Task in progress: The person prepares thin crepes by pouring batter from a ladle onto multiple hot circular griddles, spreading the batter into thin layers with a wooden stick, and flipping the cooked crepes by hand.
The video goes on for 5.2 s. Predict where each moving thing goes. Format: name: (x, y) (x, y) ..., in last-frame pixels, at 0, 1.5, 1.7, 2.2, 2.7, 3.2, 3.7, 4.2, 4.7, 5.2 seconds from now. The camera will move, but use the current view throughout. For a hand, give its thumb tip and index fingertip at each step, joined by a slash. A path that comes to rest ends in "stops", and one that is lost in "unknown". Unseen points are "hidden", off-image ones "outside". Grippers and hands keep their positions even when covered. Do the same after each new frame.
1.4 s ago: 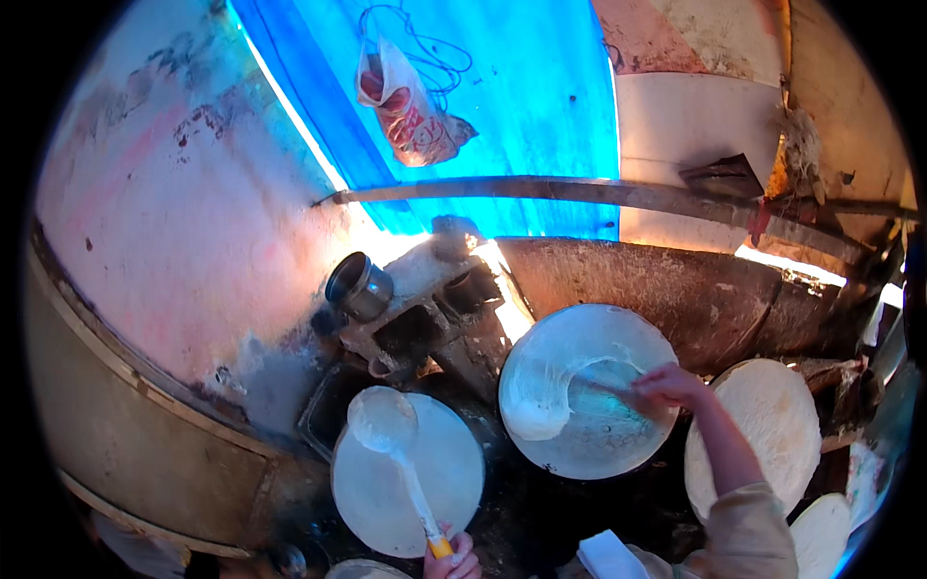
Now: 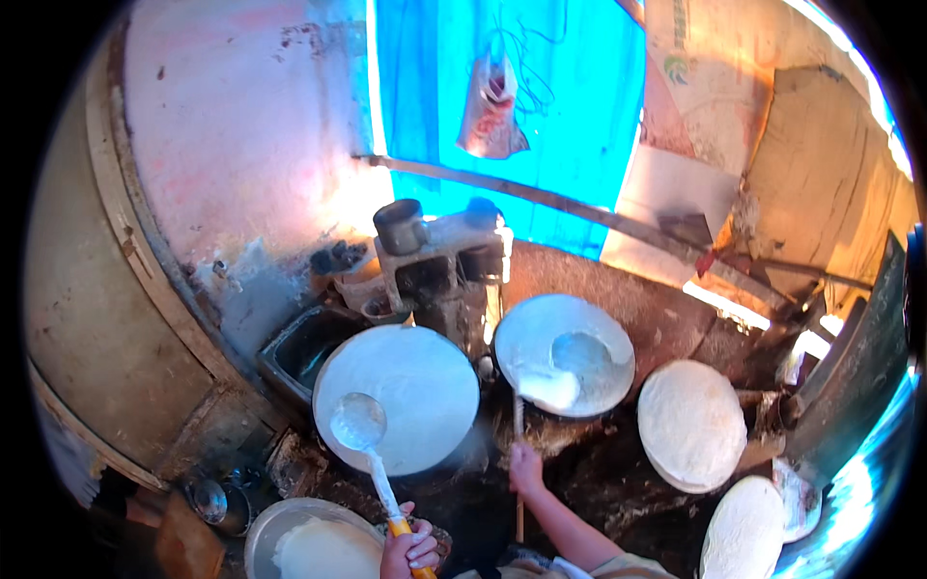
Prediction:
metal ladle with yellow handle: (381, 482) (459, 416) (456, 425) (502, 424) (492, 431) (546, 380) (545, 407) (544, 398) (478, 355) (334, 548)
wooden spreading stick: (519, 449) (623, 396) (615, 414) (579, 398) (623, 398) (594, 396) (565, 452) (557, 417) (554, 403) (337, 571)
left hand: (421, 535)/(419, 508) (467, 479)/(463, 489) (460, 481)/(458, 494) (502, 486)/(509, 463) (497, 500)/(502, 475) (533, 441)/(541, 420) (580, 434)/(574, 435) (565, 432)/(561, 434) (495, 410)/(507, 402) outside/(402, 576)
right hand: (526, 447)/(521, 457) (623, 392)/(620, 392) (607, 414)/(610, 408) (587, 396)/(586, 391) (612, 398)/(610, 396) (615, 415)/(610, 412) (573, 440)/(568, 437) (561, 427)/(555, 422) (583, 417)/(582, 406) outside

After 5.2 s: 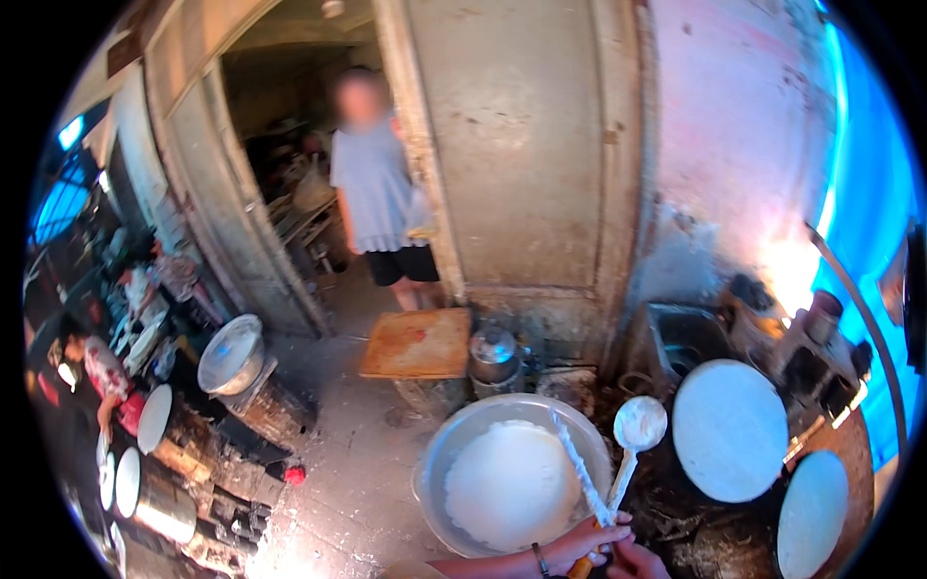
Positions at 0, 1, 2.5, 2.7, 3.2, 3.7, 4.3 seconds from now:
metal ladle with yellow handle: (623, 478) (451, 474) (465, 482) (470, 485) (502, 485) (538, 497) (560, 517)
wooden spreading stick: (591, 492) (481, 518) (482, 524) (487, 530) (512, 528) (547, 538) (567, 547)
left hand: (622, 538)/(629, 538) (466, 501)/(471, 500) (479, 512)/(485, 511) (478, 514)/(483, 513) (501, 508)/(503, 511) (540, 516)/(538, 518) (555, 529)/(555, 532)
right hand: (623, 570)/(618, 557) (560, 568)/(574, 546) outside outside outside outside unknown

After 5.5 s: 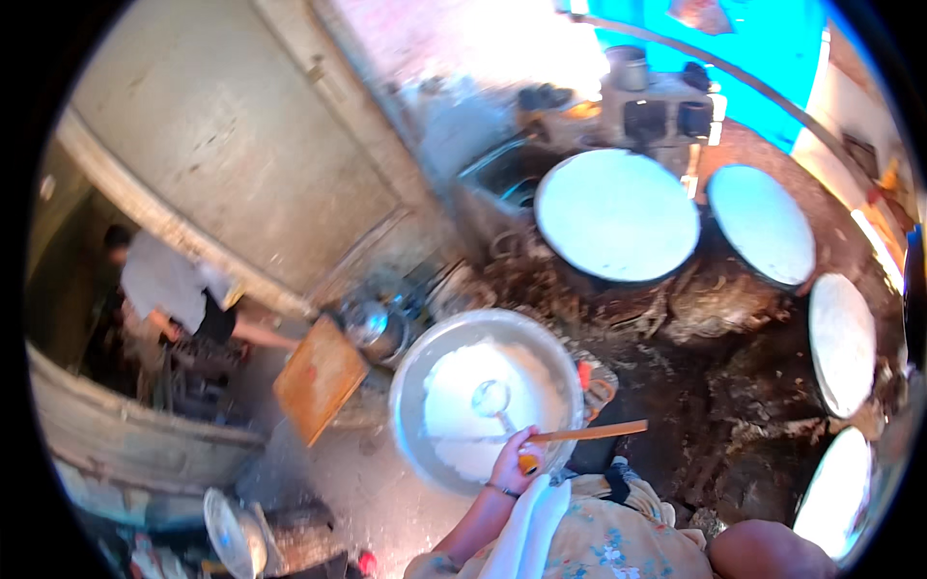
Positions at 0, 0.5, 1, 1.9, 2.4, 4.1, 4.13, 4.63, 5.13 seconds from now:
metal ladle with yellow handle: (507, 426) hidden hidden hidden hidden (520, 413) (524, 415) (535, 477) (429, 450)
wooden spreading stick: (539, 437) (573, 409) (649, 371) hidden hidden (594, 457) (599, 457) (579, 491) (535, 456)
large thin cooked crepe: (842, 345) (842, 345) (846, 338) (812, 491) outside hidden hidden hidden hidden
left hand: (520, 431)/(525, 433) (559, 395)/(565, 409) (676, 358)/(680, 372) (762, 406)/(756, 416) (740, 552)/(731, 557) (509, 447)/(504, 441) (508, 451)/(504, 444) (535, 504)/(535, 502) (440, 505)/(447, 493)

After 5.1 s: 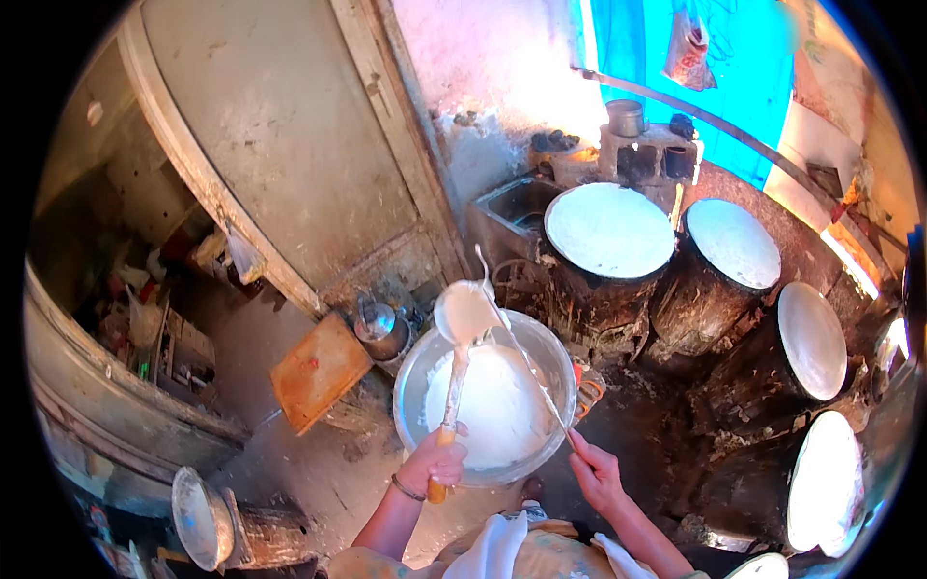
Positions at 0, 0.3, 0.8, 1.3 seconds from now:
metal ladle with yellow handle: (455, 388) (468, 373) (753, 348) (830, 374)
wooden spreading stick: (547, 398) (560, 372) (746, 413) (802, 417)
left hand: (459, 443)/(465, 433) (464, 424)/(473, 414) (724, 385)/(729, 384) (818, 391)/(822, 377)
right hand: (574, 460)/(574, 433) (584, 425)/(586, 400) (728, 443)/(740, 435) (800, 416)/(800, 415)

